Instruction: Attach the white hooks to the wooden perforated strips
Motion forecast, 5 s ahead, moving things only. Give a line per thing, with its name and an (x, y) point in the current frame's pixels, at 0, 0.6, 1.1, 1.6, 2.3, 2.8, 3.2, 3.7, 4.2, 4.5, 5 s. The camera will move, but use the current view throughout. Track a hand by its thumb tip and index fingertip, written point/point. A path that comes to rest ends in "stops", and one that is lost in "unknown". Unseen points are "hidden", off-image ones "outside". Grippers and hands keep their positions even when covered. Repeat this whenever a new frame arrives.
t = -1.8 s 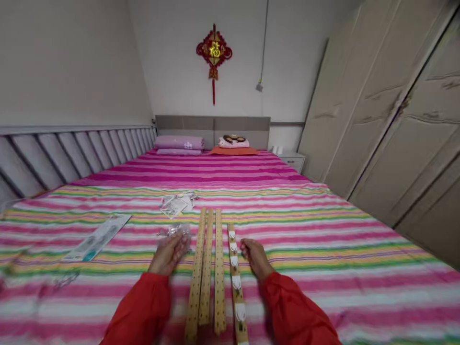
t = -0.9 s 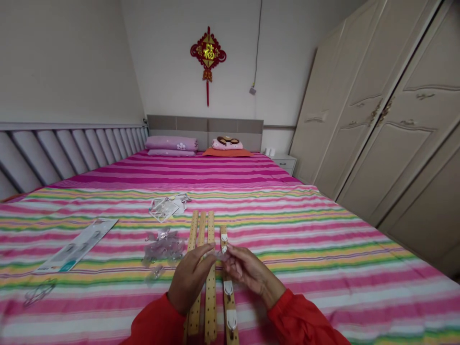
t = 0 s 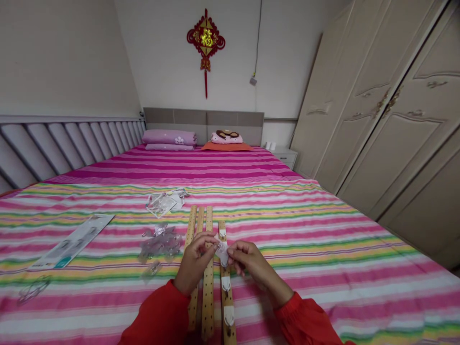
clear adhesive hook: (223, 252) (226, 249) (223, 227) (223, 223) (222, 223) (223, 225) stops
left hand: (217, 245)/(219, 244) (226, 244)/(226, 237) (222, 223)/(218, 225) (217, 223)/(219, 225) (218, 225)/(219, 220) (221, 225)/(222, 226) (221, 227)/(222, 227) (214, 226)/(216, 221) (173, 288)/(177, 279) (139, 284)/(145, 274) (147, 283)/(151, 274)
right hand: (227, 249)/(229, 258) (227, 247)/(232, 251) (227, 221)/(228, 221) (225, 221)/(226, 221) (227, 224)/(226, 224) (222, 227)/(220, 223) unknown

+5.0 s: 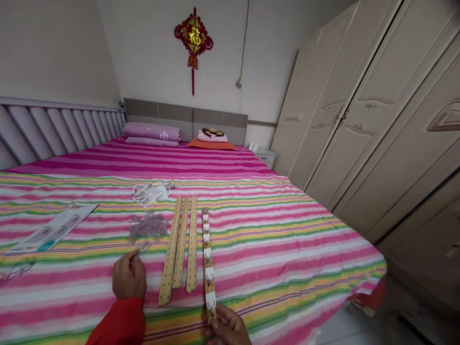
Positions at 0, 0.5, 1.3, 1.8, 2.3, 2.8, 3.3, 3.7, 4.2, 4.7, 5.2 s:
wooden strip with white hooks: (208, 253) (224, 245) (273, 236) stops
perforated wooden strip: (193, 239) (193, 239) (193, 239) (193, 239) (197, 241) (207, 247) stops
clear adhesive hook: (205, 211) (216, 207) (264, 203) stops
clear adhesive hook: (142, 247) (141, 247) (141, 249) (138, 253) (138, 255) (139, 255) (156, 258) (194, 275) (201, 311) (204, 325) (210, 288)
left hand: (137, 257)/(140, 251) (138, 257)/(140, 252) (136, 258)/(139, 252) (137, 258)/(133, 253) (140, 257)/(134, 250) (139, 257)/(135, 253) (155, 268)/(158, 265) (184, 288)/(188, 291) (198, 312)/(198, 318) (202, 314)/(203, 316) (194, 276)/(197, 267)
right hand: (212, 323)/(209, 305) (241, 305)/(237, 291) (283, 281)/(282, 274) (209, 293)/(207, 298) (193, 284)/(192, 292) (211, 292)/(207, 309) (218, 284)/(217, 297) (214, 264)/(206, 267) (205, 301)/(201, 300) (207, 318)/(210, 317) (214, 285)/(216, 288)

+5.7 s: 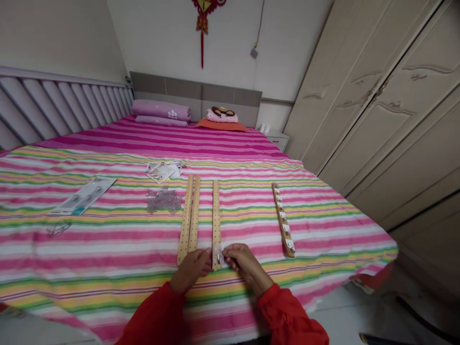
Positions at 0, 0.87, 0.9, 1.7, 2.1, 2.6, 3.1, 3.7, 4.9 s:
left hand: (215, 248)/(214, 258) (219, 244)/(213, 256) (219, 244)/(213, 256) (216, 242)/(211, 255) (214, 255)/(210, 266) (177, 208)/(178, 207) (179, 213)/(181, 210) (213, 247)/(221, 241) (176, 210)/(177, 209)
right hand: (224, 251)/(225, 255) (222, 251)/(225, 255) (222, 251)/(225, 256) (216, 260)/(220, 265) (217, 256)/(221, 261) (222, 251)/(223, 262) (222, 250)/(223, 260) (219, 250)/(219, 262) (230, 245)/(231, 253)

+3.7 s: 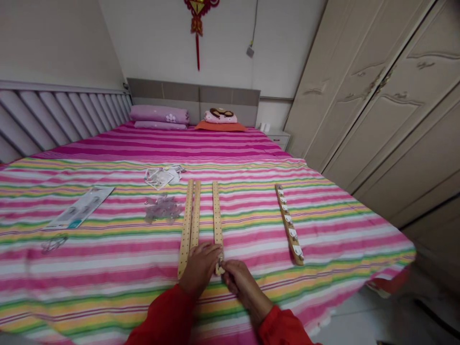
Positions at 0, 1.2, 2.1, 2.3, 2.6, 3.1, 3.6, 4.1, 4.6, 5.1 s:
clear adhesive hook: hidden hidden (174, 222) (199, 246) (212, 255) (220, 259) (221, 242) (218, 236) stops
left hand: (216, 257)/(224, 249) (176, 218)/(177, 216) (171, 222)/(173, 217) (196, 241)/(198, 239) (206, 251)/(208, 249) (208, 258)/(208, 246) (220, 244)/(217, 245) (214, 237)/(214, 236) (213, 238)/(214, 236) (213, 239)/(215, 233)
right hand: (221, 260)/(222, 273) (233, 255)/(234, 264) (226, 253)/(226, 263) (220, 251)/(220, 258) (215, 262)/(219, 265) (225, 250)/(230, 255) (224, 232)/(225, 235) stops

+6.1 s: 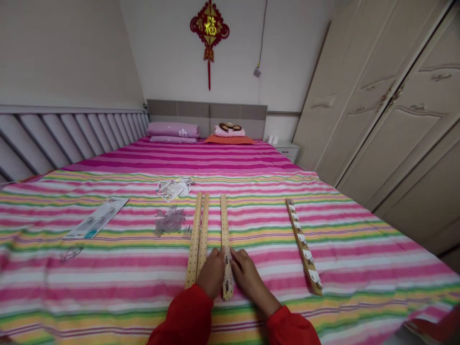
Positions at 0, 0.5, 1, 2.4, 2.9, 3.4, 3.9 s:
clear adhesive hook: hidden hidden hidden (225, 262) (224, 260) (231, 241) (227, 236)
left hand: (225, 259)/(232, 254) (180, 241)/(187, 233) (190, 226)/(196, 224) (227, 262)/(226, 261) (231, 265)/(229, 262) (229, 239)/(226, 239) (224, 234)/(223, 235)
right hand: (231, 259)/(224, 251) (235, 254)/(232, 247) (234, 253)/(231, 250) (229, 265)/(225, 256) (231, 261)/(223, 259) (237, 237)/(235, 240) (231, 235)/(232, 235)

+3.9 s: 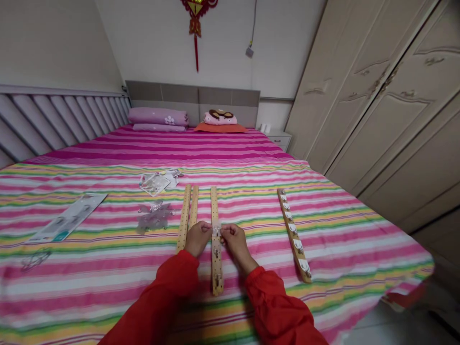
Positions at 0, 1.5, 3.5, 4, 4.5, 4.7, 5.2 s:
right hand: (220, 229)/(221, 229) (220, 232)/(211, 226) (214, 335)/(211, 340) unknown

